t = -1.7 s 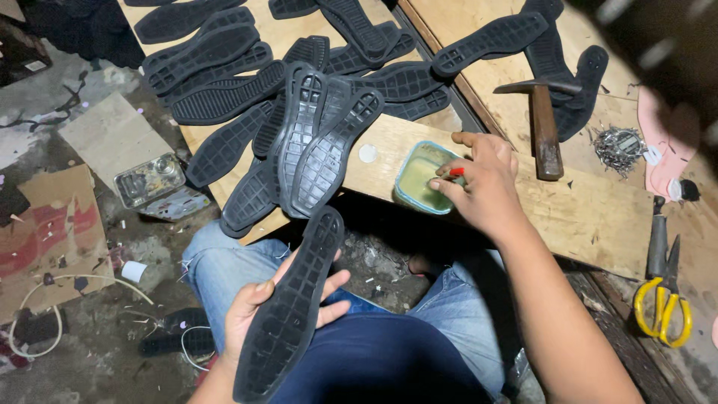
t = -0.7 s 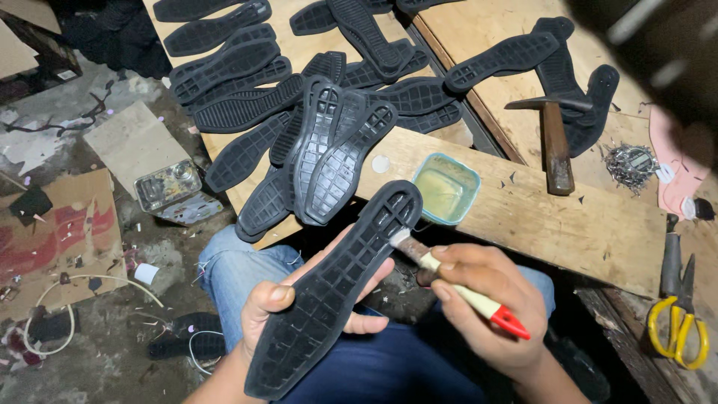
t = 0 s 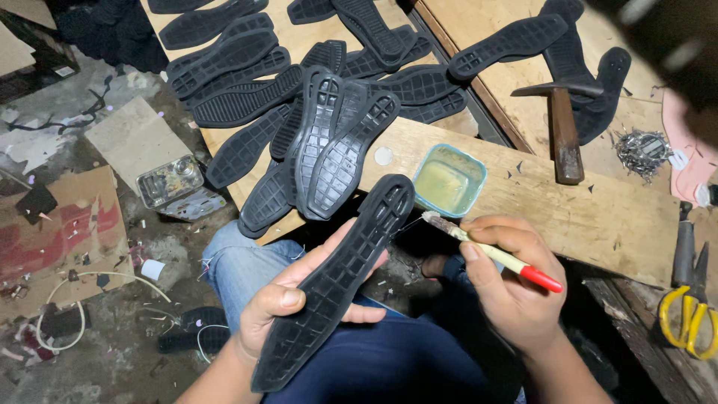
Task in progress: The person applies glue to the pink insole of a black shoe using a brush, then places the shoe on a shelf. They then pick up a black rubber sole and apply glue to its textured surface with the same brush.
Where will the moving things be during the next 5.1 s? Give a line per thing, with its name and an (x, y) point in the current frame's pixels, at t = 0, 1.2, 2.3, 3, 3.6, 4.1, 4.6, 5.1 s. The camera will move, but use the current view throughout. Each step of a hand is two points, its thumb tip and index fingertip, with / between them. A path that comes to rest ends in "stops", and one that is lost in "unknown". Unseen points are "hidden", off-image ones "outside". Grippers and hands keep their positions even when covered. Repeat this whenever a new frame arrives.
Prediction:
black rubber sole with grid pattern: (332, 285) (359, 256) (355, 235) (334, 228) (362, 226) (363, 205) (358, 185) (339, 190)
glue brush with red-tipped handle: (491, 251) (485, 245) (458, 269) (497, 202) (468, 252) (438, 285) (403, 326) (464, 184)
left hand: (296, 292)/(362, 227) (318, 263)/(383, 200) (317, 220)/(372, 183) (294, 211)/(360, 191) (326, 214)/(399, 195) (324, 198)/(388, 169) (317, 185)/(357, 157) (293, 175)/(356, 136)
right hand: (466, 251)/(478, 237) (460, 247)/(465, 232) (440, 269)/(442, 248) (479, 213)/(480, 203) (442, 261)/(445, 242) (410, 294)/(415, 269) (391, 329)/(394, 309) (448, 193)/(455, 182)

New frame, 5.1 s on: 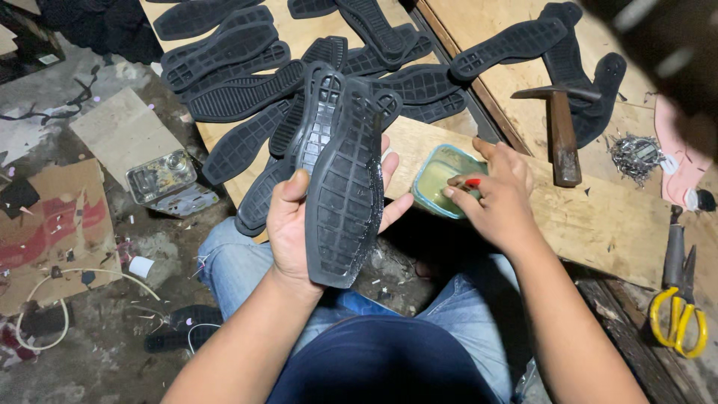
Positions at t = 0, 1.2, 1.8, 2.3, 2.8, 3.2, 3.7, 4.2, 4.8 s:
black rubber sole with grid pattern: (346, 189) (380, 179) (399, 189) (391, 185) (397, 195) (394, 191) (389, 192) (374, 245) (352, 217)
glue brush with red-tipped handle: (466, 184) (477, 301) (438, 272) (449, 307) (442, 293) (422, 306) (442, 318) (512, 195) (428, 257)
left hand: (299, 172)/(363, 134) (344, 150)/(401, 119) (361, 159)/(424, 138) (353, 152)/(419, 132) (368, 162)/(425, 146) (361, 163)/(420, 143) (353, 158)/(418, 139) (347, 165)/(435, 217) (318, 185)/(346, 161)
right hand: (450, 193)/(456, 182) (437, 304)/(444, 277) (416, 282)/(418, 258) (421, 312)/(417, 295) (416, 294)/(419, 274) (398, 302)/(399, 284) (409, 326)/(406, 306) (497, 217)/(483, 181) (391, 262)/(384, 256)

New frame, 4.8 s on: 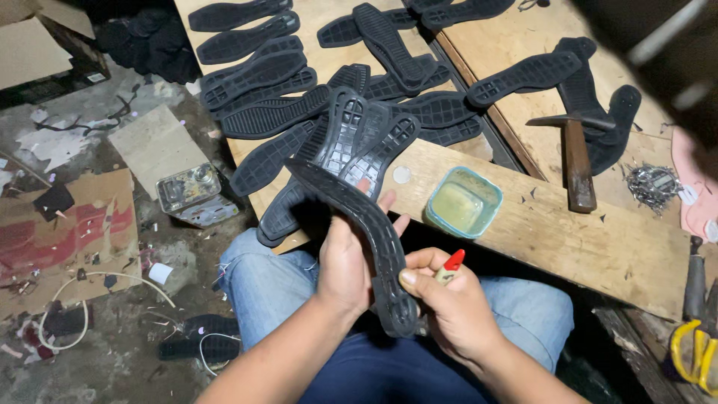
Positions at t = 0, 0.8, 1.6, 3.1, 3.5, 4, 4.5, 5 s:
black rubber sole with grid pattern: (370, 233) (354, 302) (372, 289) (375, 274) (375, 277) (356, 310) (368, 259) (394, 255)
glue brush with red-tipped handle: (443, 276) (467, 210) (530, 281) (457, 336) (472, 337) (484, 205) (514, 232) (503, 308)
left hand: (340, 202)/(367, 181) (337, 251)/(370, 243) (346, 291)/(404, 239) (349, 275)/(390, 219) (342, 271)/(385, 219) (306, 325)/(366, 283) (330, 274)/(381, 222) (356, 275)/(412, 216)
right hand: (406, 280)/(400, 273) (460, 216)/(465, 203) (519, 291)/(524, 271) (445, 335)/(446, 320) (455, 325)/(459, 309) (470, 211)/(475, 203) (505, 236)/(499, 227) (481, 309)/(482, 288)

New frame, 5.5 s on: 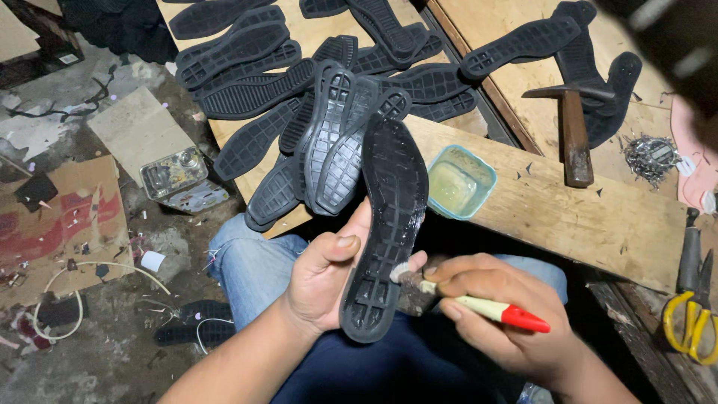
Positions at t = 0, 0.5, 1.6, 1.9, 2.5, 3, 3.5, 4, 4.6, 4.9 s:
black rubber sole with grid pattern: (389, 230) (392, 211) (357, 167) (400, 198) (395, 186) (378, 184) (347, 156) (367, 175) (374, 206) (386, 217)
glue brush with red-tipped handle: (471, 302) (484, 290) (451, 348) (460, 314) (437, 320) (486, 313) (455, 301) (436, 308) (437, 299) (441, 272)
left hand: (351, 240)/(404, 182) (361, 221)/(406, 166) (356, 187)/(350, 124) (341, 169)/(405, 146) (335, 170)/(400, 141) (317, 168)/(383, 128) (314, 191)/(333, 117) (312, 188)/(358, 135) (314, 212)/(372, 157) (326, 221)/(383, 158)
right hand: (452, 305)/(452, 286) (459, 296)/(462, 277) (428, 351)/(426, 328) (443, 323)/(441, 304) (431, 336)/(426, 316) (448, 318)/(451, 302) (428, 307)/(436, 287) (419, 327)/(422, 304) (415, 299)/(419, 283) (417, 273)/(421, 257)

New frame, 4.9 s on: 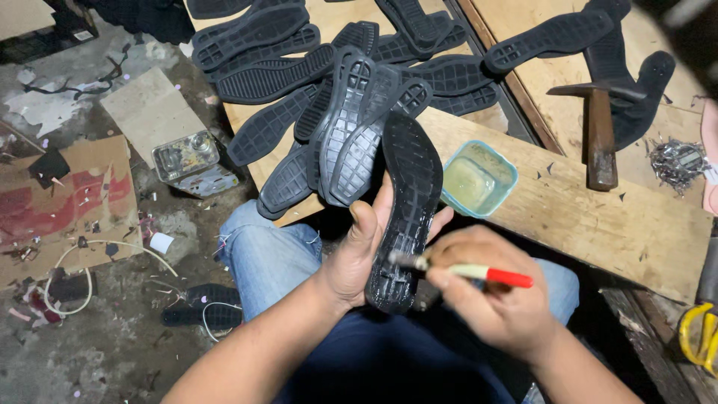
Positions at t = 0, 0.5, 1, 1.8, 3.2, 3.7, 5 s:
black rubber sole with grid pattern: (408, 211) (545, 271) (525, 257) (516, 259) (523, 277) (560, 237) (466, 277)
glue brush with red-tipped handle: (462, 270) outside (605, 245) (564, 281) (639, 322) outside (548, 295)
left hand: (349, 213)/(405, 150) (539, 228)/(573, 231) (500, 229)/(529, 240) (488, 237)/(518, 257) (494, 223)/(545, 262) (503, 186)/(581, 213) (391, 223)/(460, 263)
right hand: (436, 270)/(441, 254) outside (591, 252)/(597, 241) (553, 283)/(558, 270) (630, 319)/(630, 307) (522, 391)/(546, 371) (543, 294)/(536, 258)

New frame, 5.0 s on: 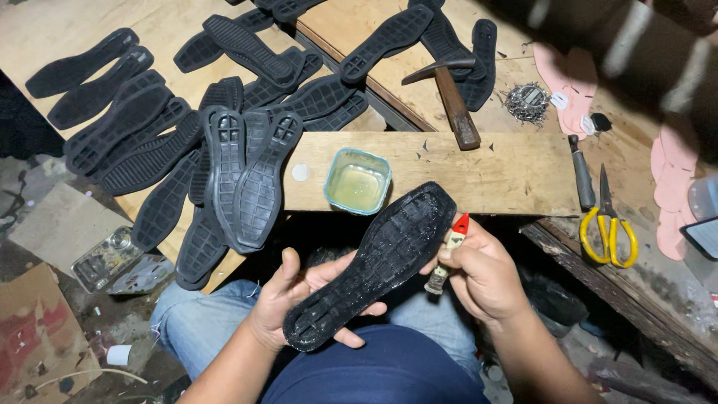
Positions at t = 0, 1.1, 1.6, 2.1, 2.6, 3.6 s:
black rubber sole with grid pattern: (374, 267) (375, 270) (331, 259) (280, 273) (263, 266) (271, 259)
glue brush with red-tipped handle: (448, 254) (450, 253) (444, 255) (474, 192) (494, 149) (490, 72)
black rubber sole with ribbed tread: (444, 39) (444, 39) (444, 39) (444, 39) (444, 39) (445, 21)
left hand: (285, 246)/(367, 256) (274, 250)/(376, 254) (194, 273)/(336, 230) (165, 288)/(286, 244) (177, 273)/(269, 237) (192, 276)/(266, 238)
right hand: (443, 254)/(427, 226) (444, 255)/(425, 218) (432, 256)/(409, 231) (424, 399)/(380, 335) (480, 157)/(489, 145) (463, 86)/(474, 86)

